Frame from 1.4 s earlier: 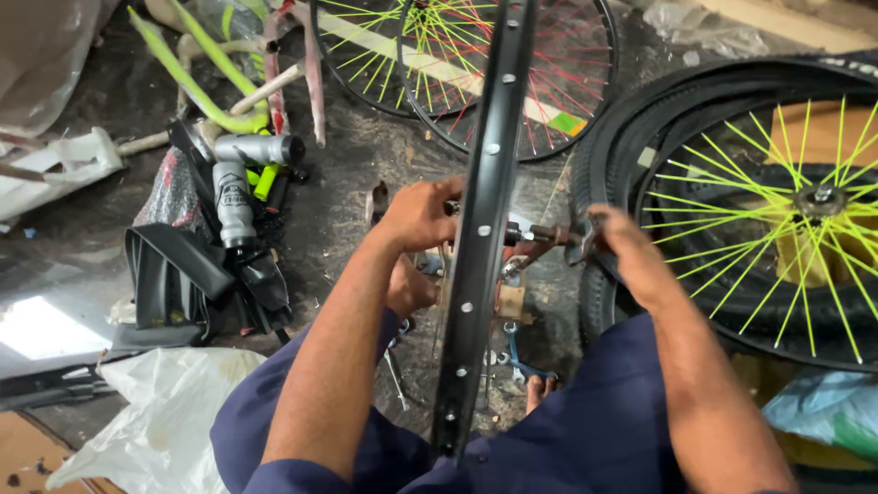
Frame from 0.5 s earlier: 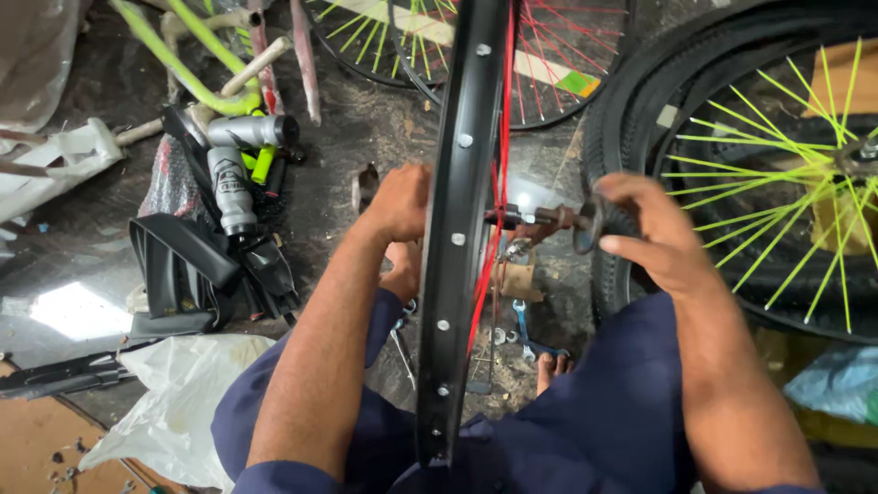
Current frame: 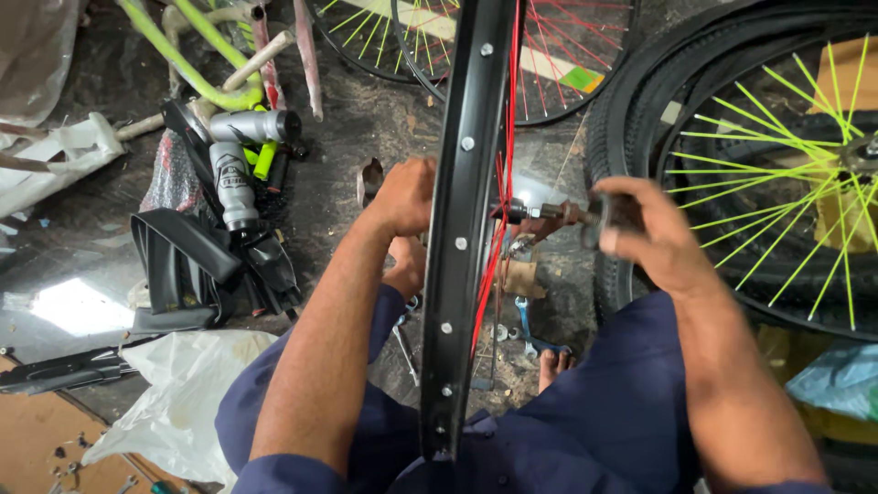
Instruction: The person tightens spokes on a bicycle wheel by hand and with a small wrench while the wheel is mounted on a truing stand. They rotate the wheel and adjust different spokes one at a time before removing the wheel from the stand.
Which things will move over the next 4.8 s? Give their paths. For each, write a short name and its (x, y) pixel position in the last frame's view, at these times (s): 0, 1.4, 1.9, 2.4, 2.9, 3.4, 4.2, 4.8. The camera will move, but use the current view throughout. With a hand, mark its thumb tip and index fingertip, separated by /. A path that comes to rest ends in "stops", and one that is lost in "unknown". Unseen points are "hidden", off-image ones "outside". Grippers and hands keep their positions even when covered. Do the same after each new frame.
black bicycle wheel with red spokes: (472, 213) (478, 215) (478, 213) (470, 210) (472, 210) (477, 210) (481, 209) (497, 208)
left hand: (460, 203)/(445, 185) (469, 209)/(452, 182) (468, 206)/(448, 181) (458, 207)/(443, 186) (464, 201)/(448, 178) (470, 199)/(455, 172) (473, 200)/(467, 162) (475, 204)/(469, 159)
right hand: (617, 215)/(611, 190) (623, 243)/(618, 201) (626, 238)/(621, 196) (628, 238)/(621, 198) (627, 239)/(618, 194) (627, 238)/(618, 193) (615, 244)/(615, 200) (618, 247)/(616, 195)

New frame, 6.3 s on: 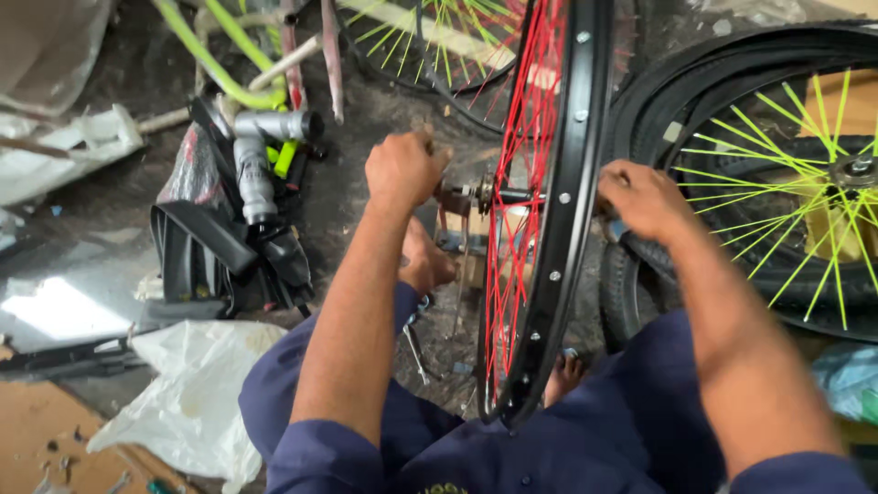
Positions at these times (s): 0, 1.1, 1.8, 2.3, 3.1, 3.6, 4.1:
truing stand screw knob: (612, 206) (615, 189) (607, 182) (601, 178) hidden hidden hidden
truing stand screw knob: (423, 154) (414, 146) (408, 137) (407, 150) (404, 174) (405, 142) (408, 149)
left hand: (450, 154)/(427, 144) (444, 146)/(416, 143) (439, 135)/(411, 129) (443, 133)/(414, 125) (432, 152)/(413, 155) (436, 133)/(415, 138) (440, 140)/(423, 139)
right hand: (596, 177)/(607, 166) (596, 172)/(609, 162) (568, 191)/(580, 181) (577, 160)/(596, 156) unknown

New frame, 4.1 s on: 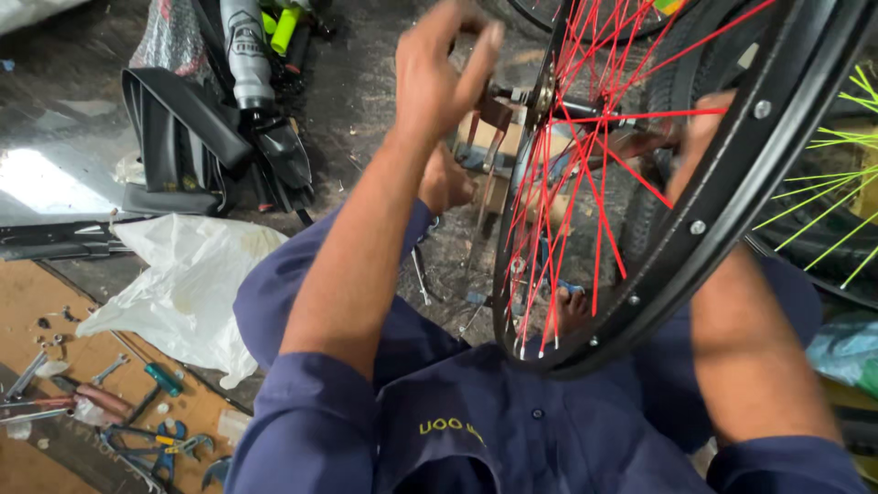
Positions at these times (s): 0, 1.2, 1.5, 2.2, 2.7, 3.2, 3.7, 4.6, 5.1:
truing stand screw knob: (464, 48) (448, 55) (467, 38) (470, 41) (455, 36) (464, 45) (468, 35) (464, 34) (450, 71)
left hand: (500, 41)/(478, 38) (499, 41)/(478, 32) (502, 27)/(472, 35) (504, 29)/(464, 39) (500, 28)/(475, 21) (500, 45)/(469, 32) (500, 40)/(470, 47) (497, 24)/(466, 40) (499, 59)/(471, 67)

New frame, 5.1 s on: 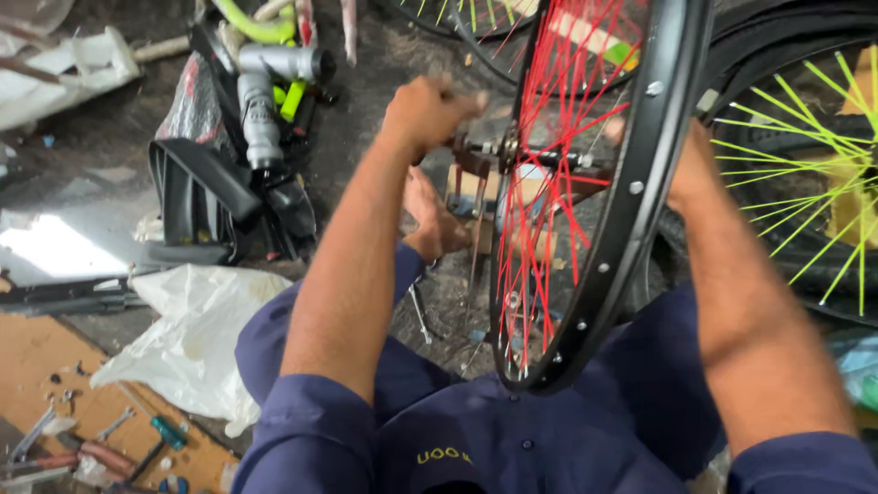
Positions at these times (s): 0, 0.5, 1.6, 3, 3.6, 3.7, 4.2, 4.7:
black bicycle wheel with red spokes: (587, 165) (587, 165) (587, 165) (578, 148) (583, 155) stops
truing stand screw knob: (442, 113) (446, 98) (448, 91) hidden hidden hidden hidden hidden
left hand: (484, 101)/(460, 109) (478, 98)/(459, 92) (483, 88)/(462, 88) (479, 152)/(483, 118) stops
right hand: (627, 130)/(634, 136) (628, 133)/(637, 127) (645, 109)/(651, 121) (583, 174)/(600, 133) (581, 179)/(601, 128) (577, 183)/(595, 134) (579, 181)/(600, 135) (579, 180)/(606, 136)

